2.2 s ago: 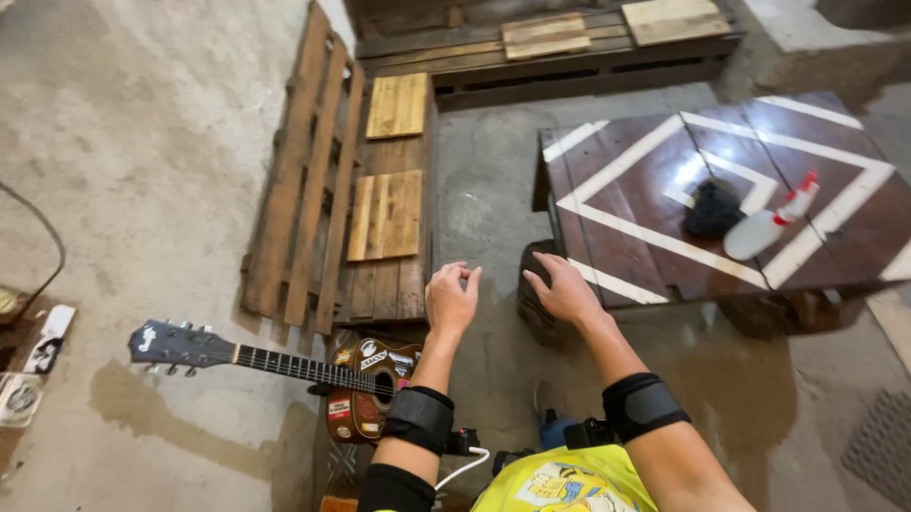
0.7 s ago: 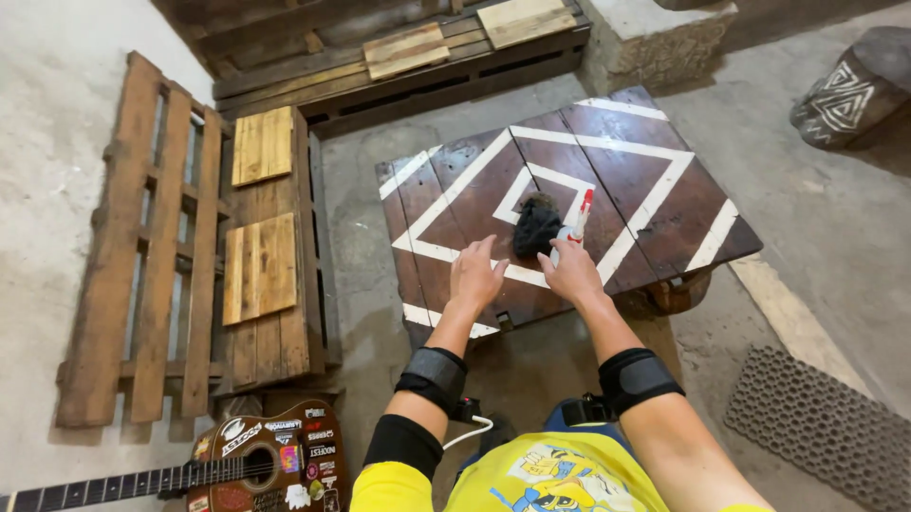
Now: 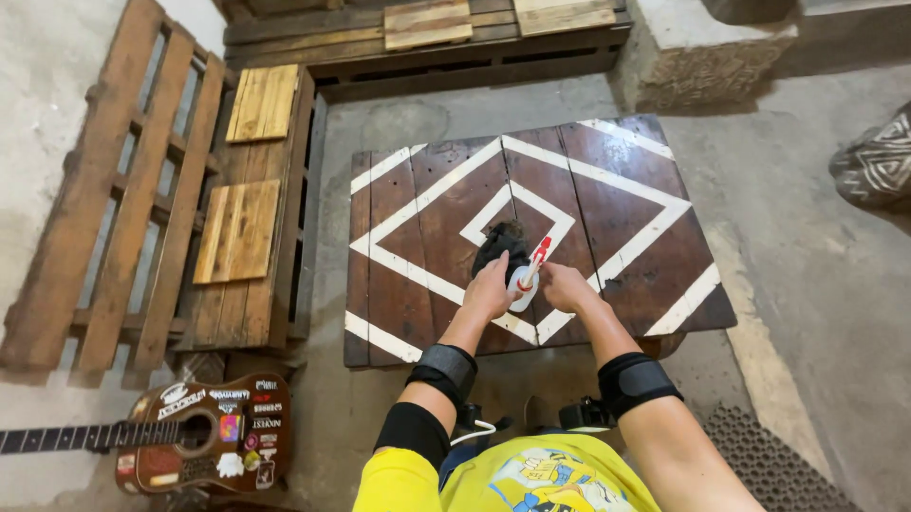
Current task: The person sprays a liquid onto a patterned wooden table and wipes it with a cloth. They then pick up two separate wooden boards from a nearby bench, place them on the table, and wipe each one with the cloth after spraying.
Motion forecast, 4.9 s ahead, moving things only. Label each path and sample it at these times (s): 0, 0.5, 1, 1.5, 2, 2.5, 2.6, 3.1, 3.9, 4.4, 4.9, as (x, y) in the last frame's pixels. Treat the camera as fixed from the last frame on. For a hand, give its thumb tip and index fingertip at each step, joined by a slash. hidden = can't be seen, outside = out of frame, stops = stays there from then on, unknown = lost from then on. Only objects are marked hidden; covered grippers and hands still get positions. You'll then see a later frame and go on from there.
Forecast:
white spray bottle with red nozzle: (527, 277) (513, 276) (452, 297) (447, 296) (424, 290) (409, 292) (408, 291) (398, 282) (412, 284) (404, 374) (412, 412)
black cloth: (498, 250) (498, 250) (500, 256) (493, 263) (460, 260) (446, 277) (450, 276) (446, 265) (457, 244) (455, 304) (465, 350)
left hand: (519, 295)/(503, 249) (521, 280)/(514, 272) (458, 282)/(452, 284) (455, 282)/(447, 286) (423, 268)/(413, 256) (417, 296)/(397, 268) (413, 289)/(395, 268) (402, 260)/(398, 262) (421, 250)/(406, 257) (418, 341)/(402, 342) (427, 388)/(410, 379)
right hand: (544, 284)/(539, 270) (526, 271)/(527, 258) (500, 274)/(535, 247) (495, 277)/(510, 257) (465, 256)/(467, 246) (454, 268)/(454, 249) (455, 272)/(465, 252) (452, 258)/(461, 242) (462, 240)/(471, 222) (464, 300)/(476, 278) (474, 345)/(488, 320)

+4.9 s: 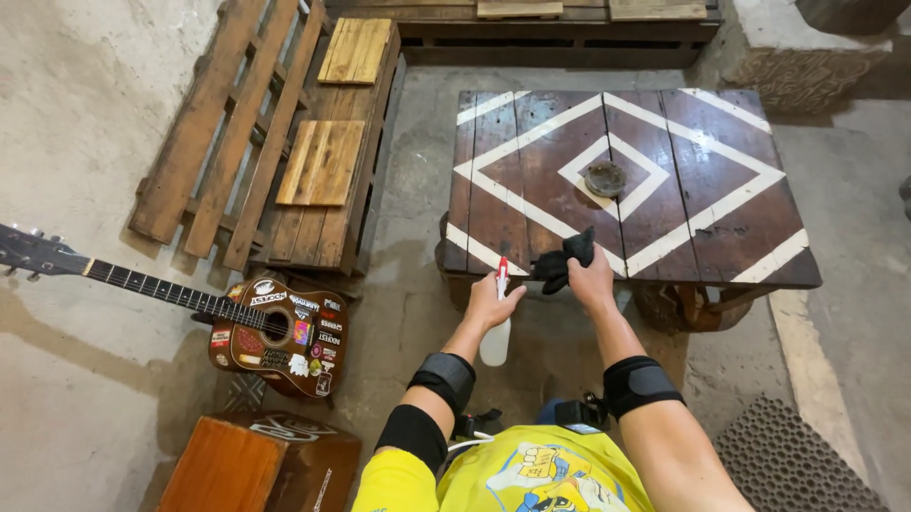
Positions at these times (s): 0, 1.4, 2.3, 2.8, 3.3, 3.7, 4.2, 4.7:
white spray bottle with red nozzle: (497, 316) (622, 195) (583, 200) (485, 205) (452, 193) (454, 167) (467, 144) (467, 139)
black cloth: (562, 262) (622, 243) (612, 220) (533, 189) (503, 187) (487, 166) (496, 136) (502, 130)
left hand: (524, 288)/(505, 281) (631, 195)/(614, 176) (593, 186)/(585, 200) (486, 178)/(485, 184) (455, 173)/(454, 183) (461, 153)/(457, 144) (473, 135)/(466, 126) (472, 120)/(470, 117)
right hand: (573, 258)/(586, 240) (631, 237)/(625, 226) (618, 211)/(614, 211) (542, 185)/(554, 170) (510, 181)/(527, 164) (489, 175)/(493, 169) (497, 137)/(506, 134) (502, 129)/(509, 126)

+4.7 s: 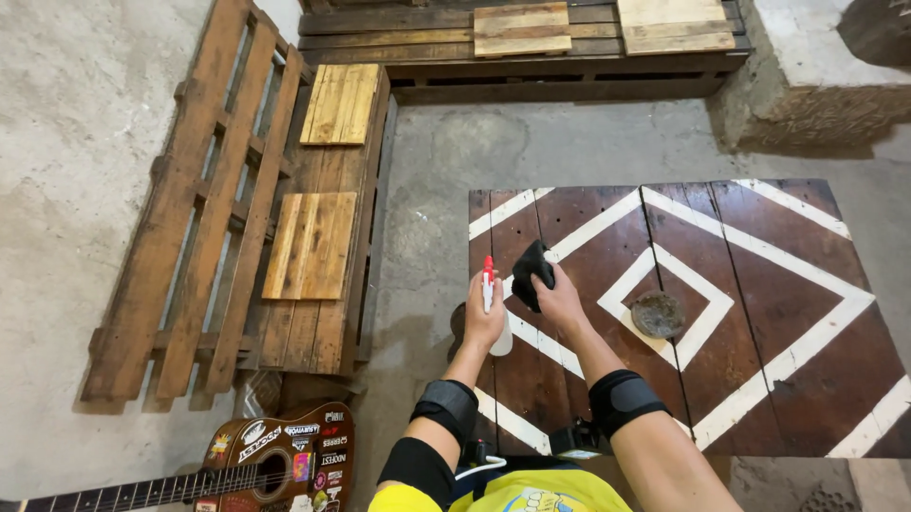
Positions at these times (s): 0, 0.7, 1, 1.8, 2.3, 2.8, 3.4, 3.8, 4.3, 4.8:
white spray bottle with red nozzle: (492, 303) (455, 254) (455, 245) (462, 253) (453, 251) (447, 253) (475, 206) (539, 183) (526, 184) (466, 192)
black cloth: (531, 273) (527, 222) (495, 237) (477, 206) (475, 200) (477, 202) (521, 201) (560, 200) (577, 199) (539, 192)
left hand: (497, 280)/(493, 271) (462, 242)/(456, 235) (463, 232)/(455, 226) (468, 246)/(454, 235) (470, 250)/(453, 227) (471, 250)/(460, 225) (502, 197)/(492, 173) (554, 172)/(540, 165) (536, 173)/(526, 166) (475, 182)/(465, 177)
right hand: (533, 276)/(538, 264) (528, 237)/(541, 213) (494, 264)/(506, 220) (479, 226)/(482, 189) (470, 224)/(470, 190) (482, 226)/(476, 194) (529, 224)/(526, 190) (556, 224)/(557, 191) (568, 219)/(588, 187) (517, 212)/(530, 181)

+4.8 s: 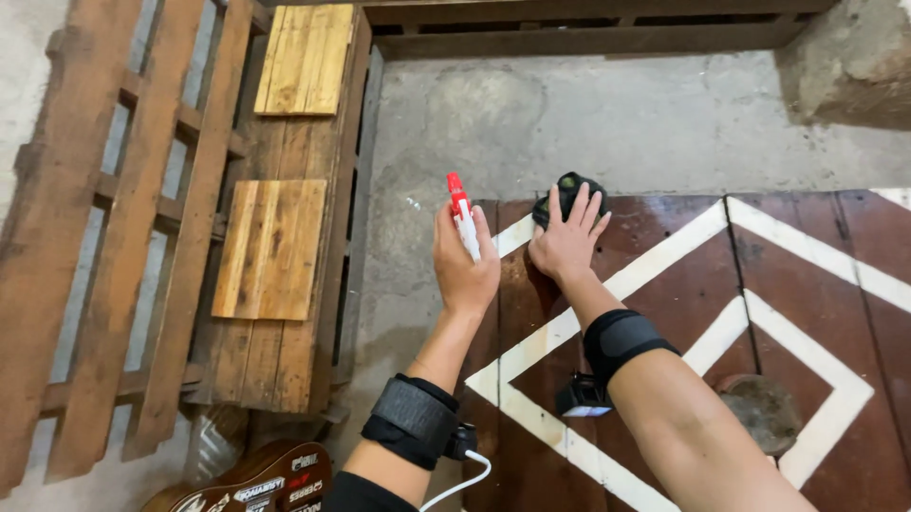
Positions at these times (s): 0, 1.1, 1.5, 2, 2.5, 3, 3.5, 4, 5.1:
white spray bottle with red nozzle: (463, 225) (468, 283) (467, 285) (428, 315) (437, 329) (485, 335) (524, 342) (499, 361) (498, 396)
black cloth: (568, 201) (545, 243) (604, 240) (524, 252) (483, 290) (562, 273) (611, 287) (567, 289) (531, 324)
left hand: (476, 210)/(461, 198) (498, 258)/(486, 237) (479, 269)/(471, 259) (440, 295)/(438, 289) (450, 310)/(447, 304) (502, 317)/(494, 299) (542, 326)/(531, 313) (518, 345)/(509, 329) (531, 380)/(518, 352)
right hand: (537, 228)/(556, 185) (535, 279)/(540, 240) (590, 268)/(599, 237) (508, 281)/(517, 249) (475, 336)/(467, 302) (555, 309)/(562, 270) (594, 322)/(608, 282) (537, 318)/(557, 284) (519, 375)/(519, 336)

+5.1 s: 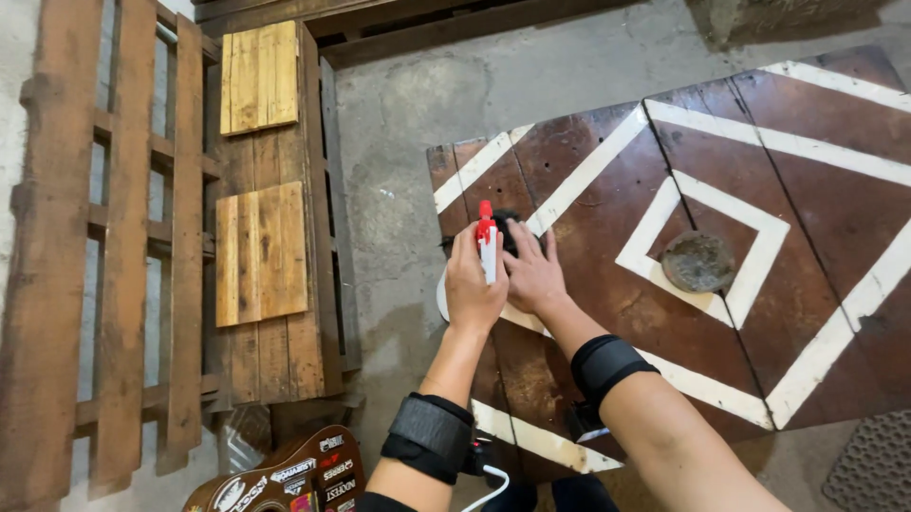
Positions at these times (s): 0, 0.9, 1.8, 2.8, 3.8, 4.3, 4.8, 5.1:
white spray bottle with red nozzle: (474, 260) (486, 269) (452, 301) (535, 323) (443, 390) (529, 386) (532, 388) (496, 415)
black cloth: (501, 232) (591, 223) (488, 278) (621, 267) (486, 333) (573, 299) (644, 303) (620, 318)
left hand: (497, 239)/(483, 221) (498, 252)/(485, 241) (462, 285)/(454, 273) (549, 297)/(537, 287) (454, 369)/(449, 360) (550, 364)/(542, 351) (549, 368)/(537, 356) (509, 395)/(501, 384)
right hand: (500, 278)/(494, 245) (564, 247)/(579, 217) (484, 323)/(483, 311) (603, 299)/(614, 287) (487, 382)/(493, 371) (573, 337)/(578, 319) (628, 342)/(638, 322) (600, 353)/(609, 335)

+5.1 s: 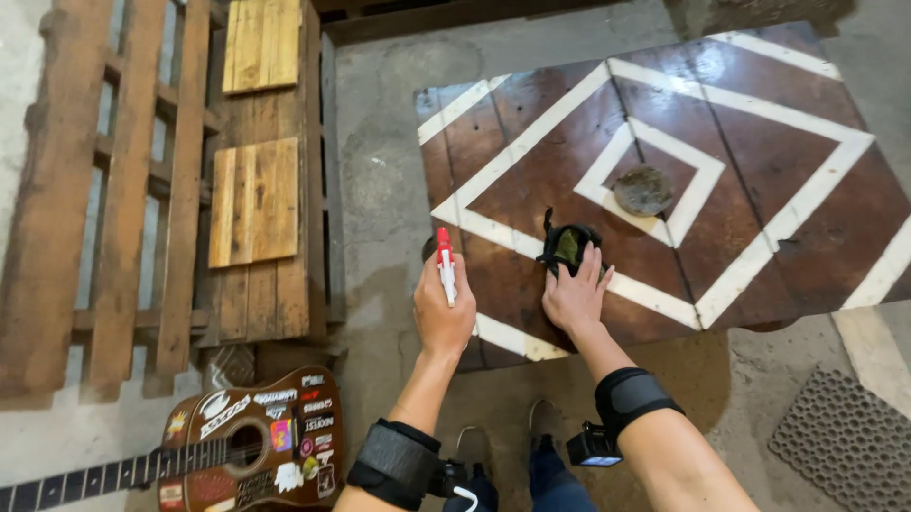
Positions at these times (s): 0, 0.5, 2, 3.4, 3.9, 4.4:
white spray bottle with red nozzle: (447, 277) (396, 308) (480, 341) (467, 399) (639, 363) (637, 318)
black cloth: (568, 246) (472, 260) (589, 293) (540, 340) (655, 292) (642, 259)
left hand: (457, 258)/(452, 255) (406, 288)/(403, 287) (491, 323)/(484, 317) (481, 373)/(471, 356) (662, 326)/(647, 319) (651, 284)/(639, 280)
right hand: (550, 275)/(559, 264) (463, 295)/(471, 280) (572, 326)/(582, 311) (554, 340)/(562, 314) (676, 285)/(666, 264) (655, 280)/(687, 247)

